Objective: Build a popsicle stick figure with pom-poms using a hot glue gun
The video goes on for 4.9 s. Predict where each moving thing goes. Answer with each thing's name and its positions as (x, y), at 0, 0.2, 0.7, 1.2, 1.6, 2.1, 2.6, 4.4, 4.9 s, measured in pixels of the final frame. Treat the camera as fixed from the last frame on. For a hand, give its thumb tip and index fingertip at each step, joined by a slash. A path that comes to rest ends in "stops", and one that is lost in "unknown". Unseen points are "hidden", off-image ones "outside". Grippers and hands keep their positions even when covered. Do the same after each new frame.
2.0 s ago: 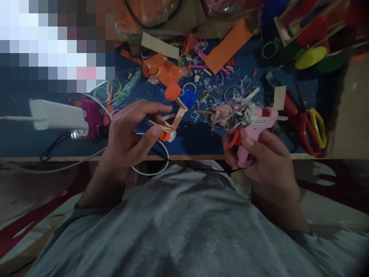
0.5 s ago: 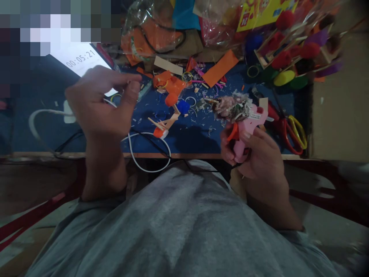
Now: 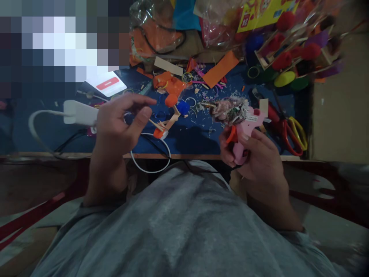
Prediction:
pink hot glue gun: (243, 121) (244, 120) (231, 131) (230, 132) (241, 129) (242, 128) (215, 128) (206, 142) (204, 143)
popsicle stick figure with orange and blue rounds: (172, 119) (172, 119) (174, 119) (178, 116) (182, 114) (185, 111) (182, 107) hidden (182, 110)
left hand: (154, 111)/(154, 103) (165, 127)/(164, 118) (168, 136)/(162, 125) (170, 134)/(174, 119) (177, 133)/(177, 129) (180, 128)/(183, 111) (172, 123)/(181, 106) unknown
right hand: (237, 134)/(229, 136) (237, 133)/(231, 136) (223, 142)/(219, 146) (223, 142)/(217, 148) (232, 138)/(226, 144) (230, 140)/(226, 144) (209, 139)/(206, 145) (200, 155)/(200, 154) (199, 157)/(198, 154)

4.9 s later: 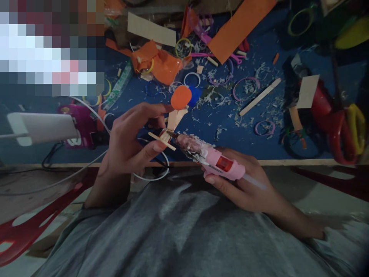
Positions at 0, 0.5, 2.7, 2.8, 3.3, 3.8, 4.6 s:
left hand: (164, 146)/(170, 110) (176, 161)/(176, 116) (171, 188)/(175, 162) (172, 180)/(177, 160) (163, 144)/(159, 145) (159, 139)/(161, 143) (160, 138)/(163, 147)

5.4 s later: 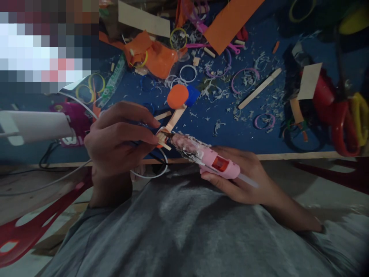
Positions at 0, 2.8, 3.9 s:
pink hot glue gun: (208, 156) (213, 160) (215, 156)

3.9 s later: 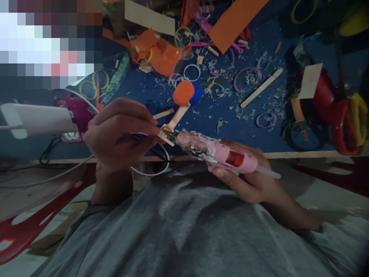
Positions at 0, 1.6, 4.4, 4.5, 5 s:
pink hot glue gun: (218, 152) (212, 148) (216, 153) (216, 153) (209, 151)
right hand: (210, 173)/(206, 167) (208, 168)/(200, 162) (208, 172)/(202, 165) (208, 173)/(201, 165) (207, 170)/(199, 160)

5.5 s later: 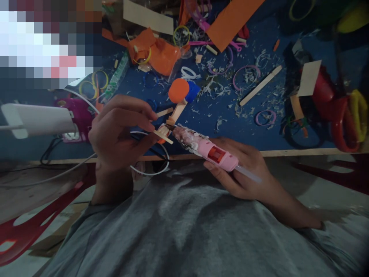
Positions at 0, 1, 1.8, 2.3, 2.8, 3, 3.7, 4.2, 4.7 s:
pink hot glue gun: (205, 148) (205, 148) (206, 149) (206, 150) (207, 151) (208, 152) (210, 153) stops
right hand: (206, 166)/(197, 153) (207, 166)/(198, 153) (206, 167)/(199, 157) (206, 168)/(201, 158) (207, 169)/(201, 159) (207, 169)/(201, 160) (208, 169)/(201, 159) (207, 171)/(203, 161) (207, 171)/(202, 162)

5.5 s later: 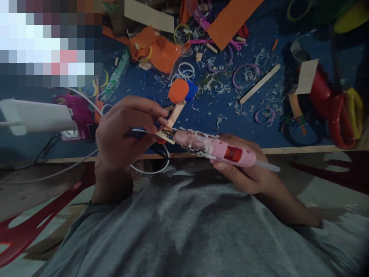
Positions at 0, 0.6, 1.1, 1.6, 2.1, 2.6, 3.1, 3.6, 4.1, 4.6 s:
pink hot glue gun: (217, 148) (213, 151) (220, 148) (250, 133) (242, 115) (228, 107) (230, 106) (226, 105) (225, 108) (225, 113)
left hand: (162, 130)/(155, 136) (161, 129)/(158, 136) (163, 135)/(154, 132) (166, 132)/(151, 121) (177, 143)/(154, 121) (177, 138)/(167, 133) (173, 138)/(170, 136) (173, 138)/(171, 135) (174, 137)/(166, 127) (174, 139)/(165, 126)
right hand: (211, 167)/(205, 157) (211, 166)/(203, 150) (215, 166)/(206, 156) (239, 151)/(226, 149) (208, 135)/(207, 129) (190, 137)/(194, 138) (183, 136)/(187, 125) (184, 133)/(187, 125) (183, 134)/(181, 135) (188, 134)/(179, 131)

